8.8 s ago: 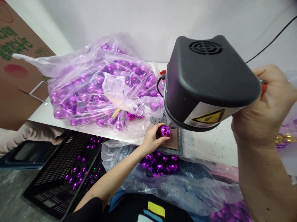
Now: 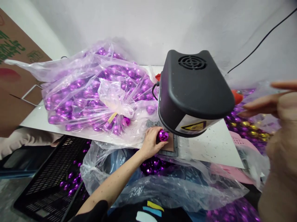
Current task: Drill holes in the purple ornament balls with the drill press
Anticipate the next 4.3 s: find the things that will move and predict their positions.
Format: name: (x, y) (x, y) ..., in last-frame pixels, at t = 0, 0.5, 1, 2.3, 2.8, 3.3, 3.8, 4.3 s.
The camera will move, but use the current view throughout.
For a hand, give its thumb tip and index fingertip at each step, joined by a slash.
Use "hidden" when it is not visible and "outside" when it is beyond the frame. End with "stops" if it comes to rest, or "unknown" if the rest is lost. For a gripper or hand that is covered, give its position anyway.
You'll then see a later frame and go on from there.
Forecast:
red drill press lever handle: (237, 97) (241, 100) (233, 157) hidden hidden hidden (243, 96) (246, 93)
purple ornament ball: (163, 136) (163, 135) (163, 136) (163, 136) (155, 145) hidden hidden hidden
purple ornament ball: (126, 121) (126, 121) (126, 121) (126, 121) (126, 121) (127, 122) (130, 122) (151, 141)
left hand: (167, 140)/(164, 129) (166, 141)/(165, 130) (167, 141)/(165, 130) (168, 142)/(167, 132) (159, 153)/(157, 137) (133, 130)/(133, 126) (129, 124)/(130, 117) (148, 139)/(153, 137)

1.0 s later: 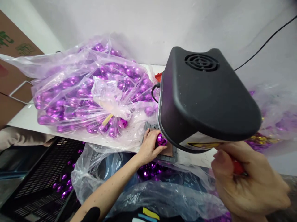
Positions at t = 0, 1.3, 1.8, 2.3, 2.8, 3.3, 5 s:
red drill press lever handle: (237, 166) hidden hidden hidden (249, 101) (253, 98) (268, 148)
purple ornament ball: (161, 140) (161, 141) (153, 151) hidden hidden hidden hidden
purple ornament ball: (123, 123) (123, 123) (123, 123) (123, 124) (127, 124) (149, 147) (162, 139)
left hand: (166, 146)/(164, 133) (167, 147)/(166, 136) (157, 159)/(155, 142) (129, 134)/(131, 129) (126, 127)/(127, 119) (145, 145)/(151, 142) (166, 146)/(164, 134)

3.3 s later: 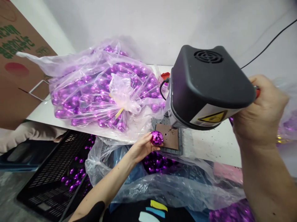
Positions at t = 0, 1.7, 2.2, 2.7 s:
red drill press lever handle: (257, 92) (262, 125) (239, 144) (224, 156)
purple ornament ball: (157, 138) (169, 133) stops
left hand: (154, 136)/(159, 134) (173, 139)/(171, 128) stops
right hand: (227, 87)/(228, 92) (237, 110)/(230, 109) unknown

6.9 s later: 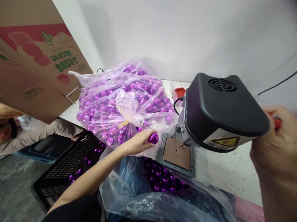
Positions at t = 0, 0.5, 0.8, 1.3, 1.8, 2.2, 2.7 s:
purple ornament ball: (153, 138) (166, 155) (170, 150) (170, 149) (171, 144) (177, 147) (179, 149)
left hand: (155, 145)/(159, 135) (166, 152)/(170, 150) (174, 155)/(171, 145) (172, 146)/(173, 143) (175, 147)/(173, 139) (180, 152)/(179, 142) (183, 155)/(183, 145)

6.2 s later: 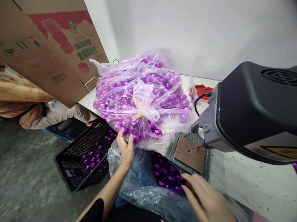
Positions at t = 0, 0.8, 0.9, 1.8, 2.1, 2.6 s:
purple ornament ball: hidden hidden hidden (166, 126) (165, 127) (171, 146)
left hand: (132, 134)/(125, 128) (160, 132)/(164, 130) (163, 124)/(169, 125) (166, 133)/(169, 125) (166, 132)/(166, 124) (168, 136)/(177, 139)
right hand: (181, 183)/(175, 168) (157, 160)/(155, 148) (155, 161)/(152, 149) (156, 168)/(154, 157) (163, 176)/(158, 164) (182, 184)/(176, 168)

